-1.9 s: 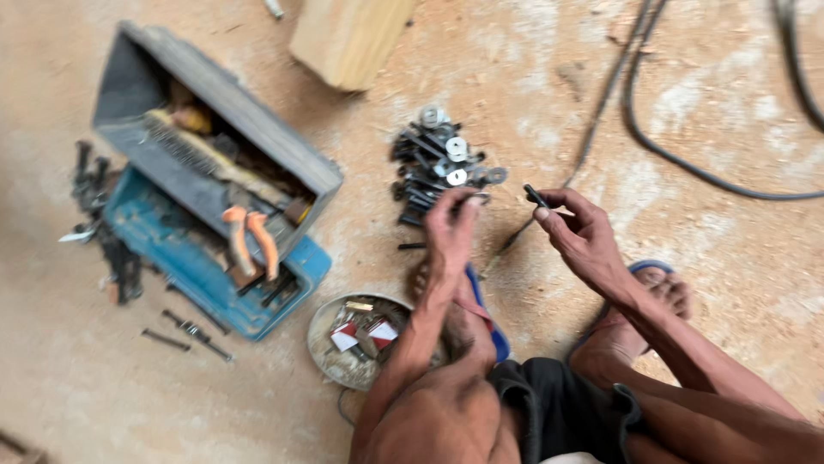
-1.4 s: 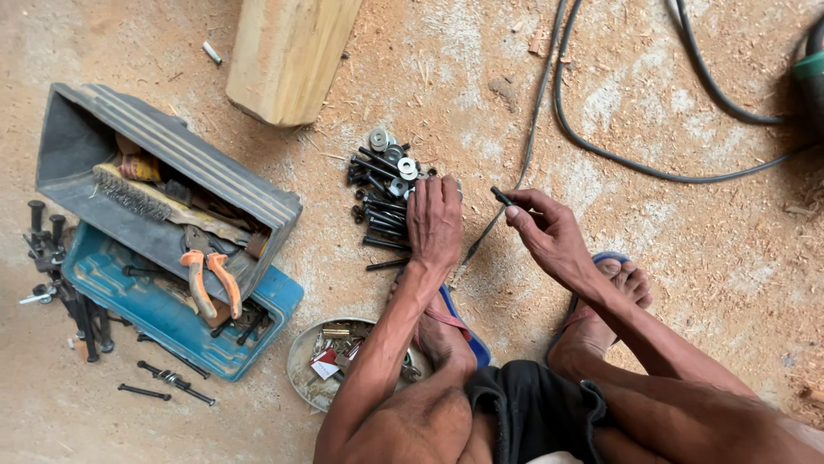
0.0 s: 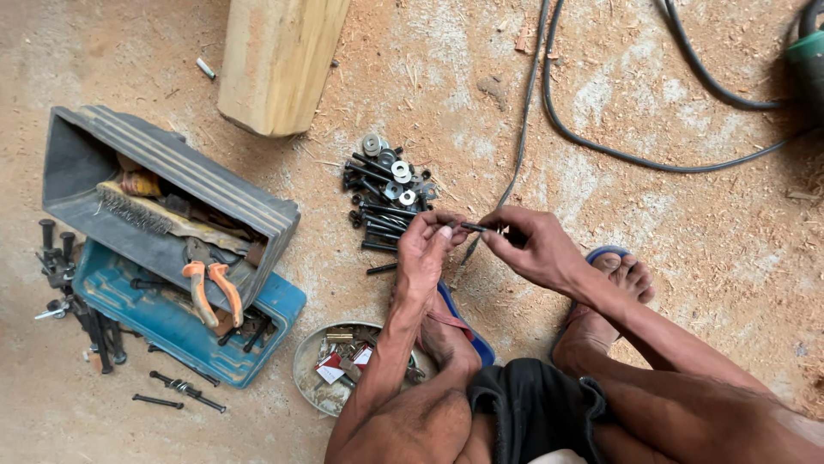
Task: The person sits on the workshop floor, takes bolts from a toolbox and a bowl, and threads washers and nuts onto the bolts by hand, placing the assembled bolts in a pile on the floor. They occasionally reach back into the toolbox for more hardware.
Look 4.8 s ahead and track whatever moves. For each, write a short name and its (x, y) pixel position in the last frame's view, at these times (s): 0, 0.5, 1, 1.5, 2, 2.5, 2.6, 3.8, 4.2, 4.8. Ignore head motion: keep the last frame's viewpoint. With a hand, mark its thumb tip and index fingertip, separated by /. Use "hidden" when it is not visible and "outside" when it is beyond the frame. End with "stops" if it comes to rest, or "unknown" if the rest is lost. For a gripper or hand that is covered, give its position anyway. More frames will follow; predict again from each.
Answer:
black bolt: (382, 269) (382, 269) (382, 269) (382, 269) (382, 269) (382, 269) (382, 269) (403, 267) (452, 267) (466, 238)
left hand: (448, 229)/(452, 215) (456, 226)/(454, 218) (460, 229)/(459, 216) (462, 233)/(468, 221) (477, 228)/(475, 217) (476, 240)/(475, 227) (473, 240)/(476, 233) (389, 282)/(386, 274) (366, 229)/(358, 215) (384, 244)/(367, 236)
right hand: (493, 237)/(487, 228) (486, 243)/(492, 231) (485, 239)/(491, 228) (487, 235)/(490, 231) (496, 234)/(499, 229) (500, 231)/(498, 237) (498, 233)/(495, 239) (462, 262)/(455, 239) (463, 277)/(457, 264) (476, 249)/(471, 238)

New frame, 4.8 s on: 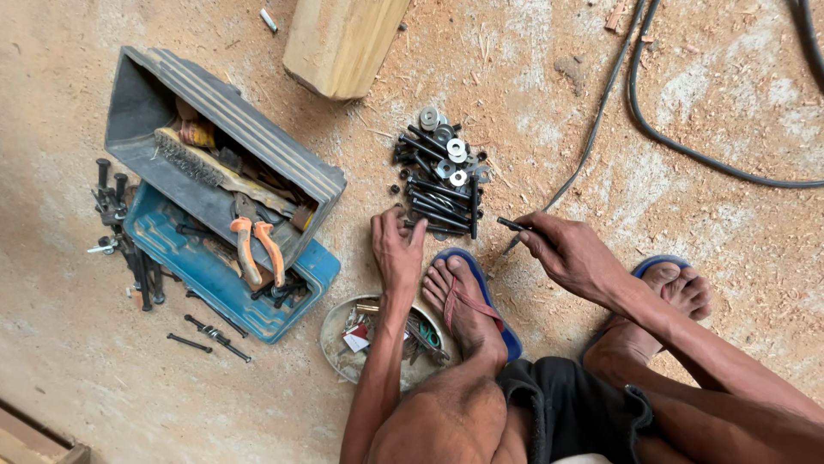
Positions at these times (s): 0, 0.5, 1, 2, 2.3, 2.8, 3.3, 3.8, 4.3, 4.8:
black bolt: (512, 226) (510, 231) (506, 239) (503, 248) (502, 246) (520, 222) (508, 244) (509, 246) (512, 252) (517, 247)
gray metal washer: hidden hidden (491, 231) hidden hidden (524, 235) (531, 245) hidden hidden hidden
left hand: (422, 221)/(405, 211) (422, 226)/(407, 216) (482, 238)/(485, 223) (443, 233)/(434, 229) (478, 251)/(479, 237) (421, 226)/(411, 212) (476, 247)/(478, 236) (489, 251)/(491, 244) (500, 256)/(501, 245) (506, 253)/(504, 251)
right hand: (522, 238)/(517, 226) (519, 243)/(514, 229) (515, 250)/(501, 215) (519, 257)/(514, 253) (511, 255)/(505, 251) (534, 233)/(522, 238) (517, 256)/(516, 237) (523, 259)/(522, 242) (523, 255)/(522, 251) (529, 250)/(529, 244)

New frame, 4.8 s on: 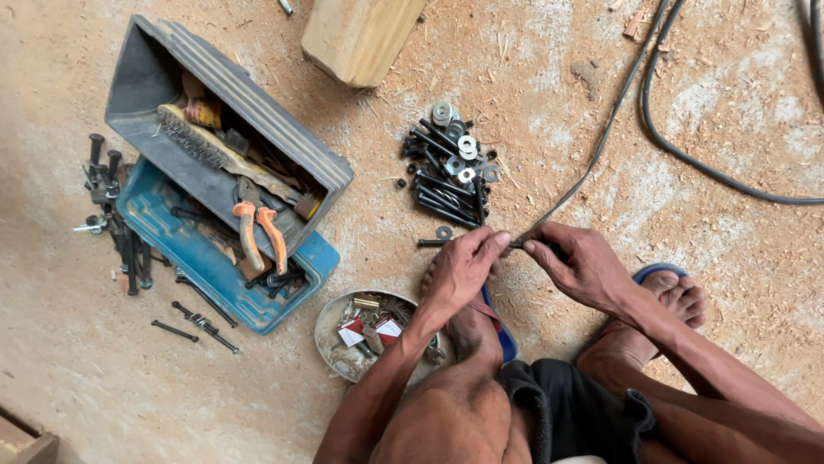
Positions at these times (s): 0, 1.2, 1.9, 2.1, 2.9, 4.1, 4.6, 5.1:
black bolt: (516, 244) (403, 296) hidden hidden hidden hidden hidden hidden
black bolt: (433, 242) (433, 242) (433, 242) (433, 242) (466, 246) (560, 254) (586, 254) (567, 245)
gray metal washer: (444, 232) (444, 232) (444, 232) (444, 232) hidden (491, 240) (507, 238) (524, 236)
left hand: (505, 249)/(502, 248) (381, 318)/(379, 306) (433, 254)/(418, 247) (457, 239)/(434, 234) (432, 242)/(436, 240) (494, 253)/(508, 214) (528, 244)/(519, 193) (462, 180)/(446, 174)
right hand: (529, 247)/(529, 242) (534, 238)/(520, 218) (530, 243)/(522, 226) (528, 247)/(521, 231) (529, 246)/(520, 231) (527, 264)/(519, 219) (534, 259)/(526, 231) (539, 251)/(528, 236)

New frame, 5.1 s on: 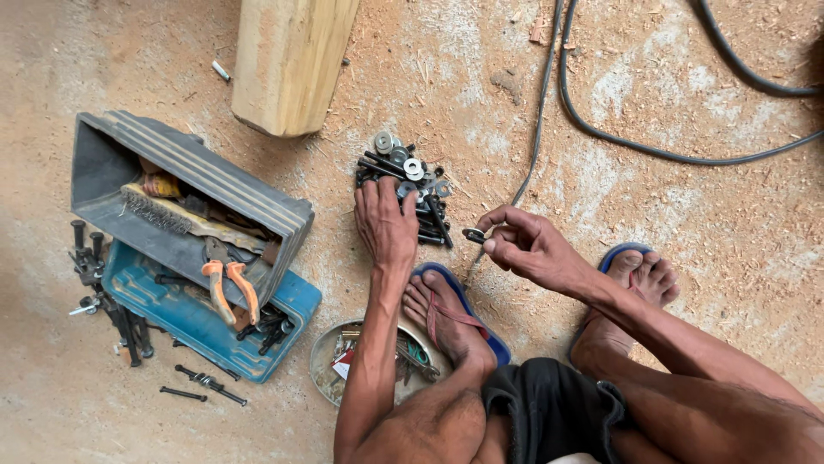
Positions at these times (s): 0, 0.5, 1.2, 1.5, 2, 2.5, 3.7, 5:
black bolt: (478, 237) (489, 231) (492, 229) (493, 227) (491, 237) (485, 238) (488, 243) (338, 353)
left hand: (412, 192)/(397, 190) (459, 229)/(466, 216) (466, 230)/(467, 215) (495, 248)/(501, 225) (454, 241)/(458, 230) (463, 246)/(466, 230) (485, 250)/(479, 238) (332, 369)/(328, 357)
right hand: (488, 247)/(478, 234) (487, 239)/(483, 229) (492, 238)/(488, 223) (507, 217)/(489, 208) (495, 248)/(492, 235) (492, 252)/(494, 237) (494, 254)/(496, 244) (498, 244)/(483, 232)

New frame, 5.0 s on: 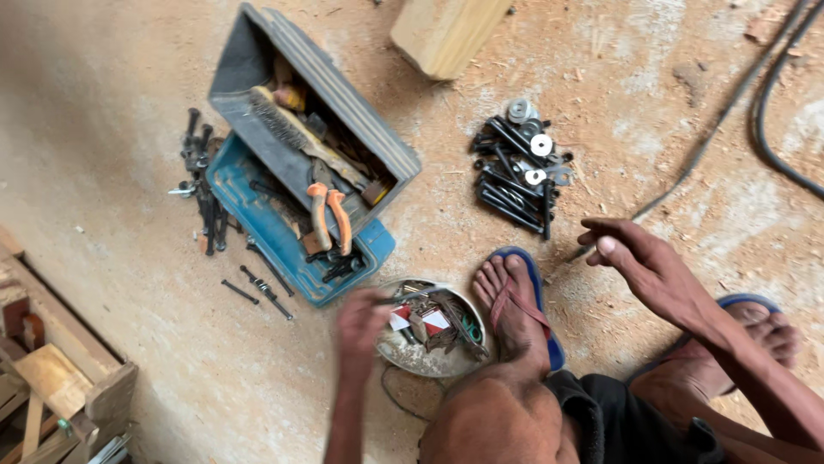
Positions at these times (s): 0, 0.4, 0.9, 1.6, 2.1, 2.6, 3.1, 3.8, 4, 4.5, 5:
black bolt: (397, 299) (328, 282) stops
long black bolt: (547, 210) (547, 210) (561, 237) (645, 216) (635, 220) (625, 234) (636, 238) (653, 233) (655, 237) (641, 244) (654, 246)
dark metal washer: hidden hidden hidden hidden hidden (606, 219) (614, 223) (653, 242) (666, 248) hidden hidden
left hand: (385, 311)/(385, 299) (338, 292)/(324, 283) (532, 196)/(533, 185) (562, 196)/(561, 180) (564, 203)/(569, 184) (606, 229)/(610, 211) (607, 229)/(612, 214) (573, 165)/(576, 154) (591, 217)/(594, 203) (595, 243)/(598, 230) (611, 234)/(610, 225)
right hand: (602, 244)/(584, 226) (602, 243)/(589, 227) (575, 251)/(560, 237) (625, 227)/(628, 212) (627, 232)/(625, 218) (625, 241)/(622, 222) (634, 245)/(639, 216) (642, 246)/(641, 242) (637, 247)/(639, 234) (627, 254)/(632, 240) (632, 249)/(634, 241)

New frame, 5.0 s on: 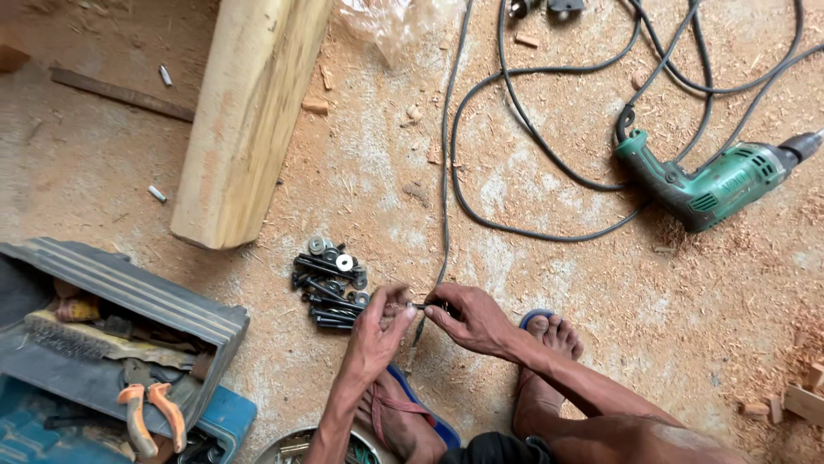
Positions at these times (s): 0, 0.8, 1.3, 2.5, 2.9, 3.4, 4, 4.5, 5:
long black bolt: (425, 305) (430, 302) (379, 365) (398, 321) hidden hidden hidden hidden hidden
dark metal washer: hidden hidden (404, 352) (421, 317) hidden hidden hidden hidden hidden
left hand: (411, 307)/(410, 300) (424, 311)/(418, 295) (363, 383)/(363, 371) (370, 347)/(378, 342) outside/(208, 459) outside/(196, 441) outside/(175, 454) outside/(169, 458) outside/(204, 438)
right hand: (427, 312)/(430, 305) (441, 307)/(441, 302) (426, 337)/(410, 325) (445, 314)/(449, 320) (426, 314)/(420, 303) (435, 308)/(429, 297) (435, 307)/(428, 296) (439, 303)/(434, 292) (441, 301)/(432, 287)

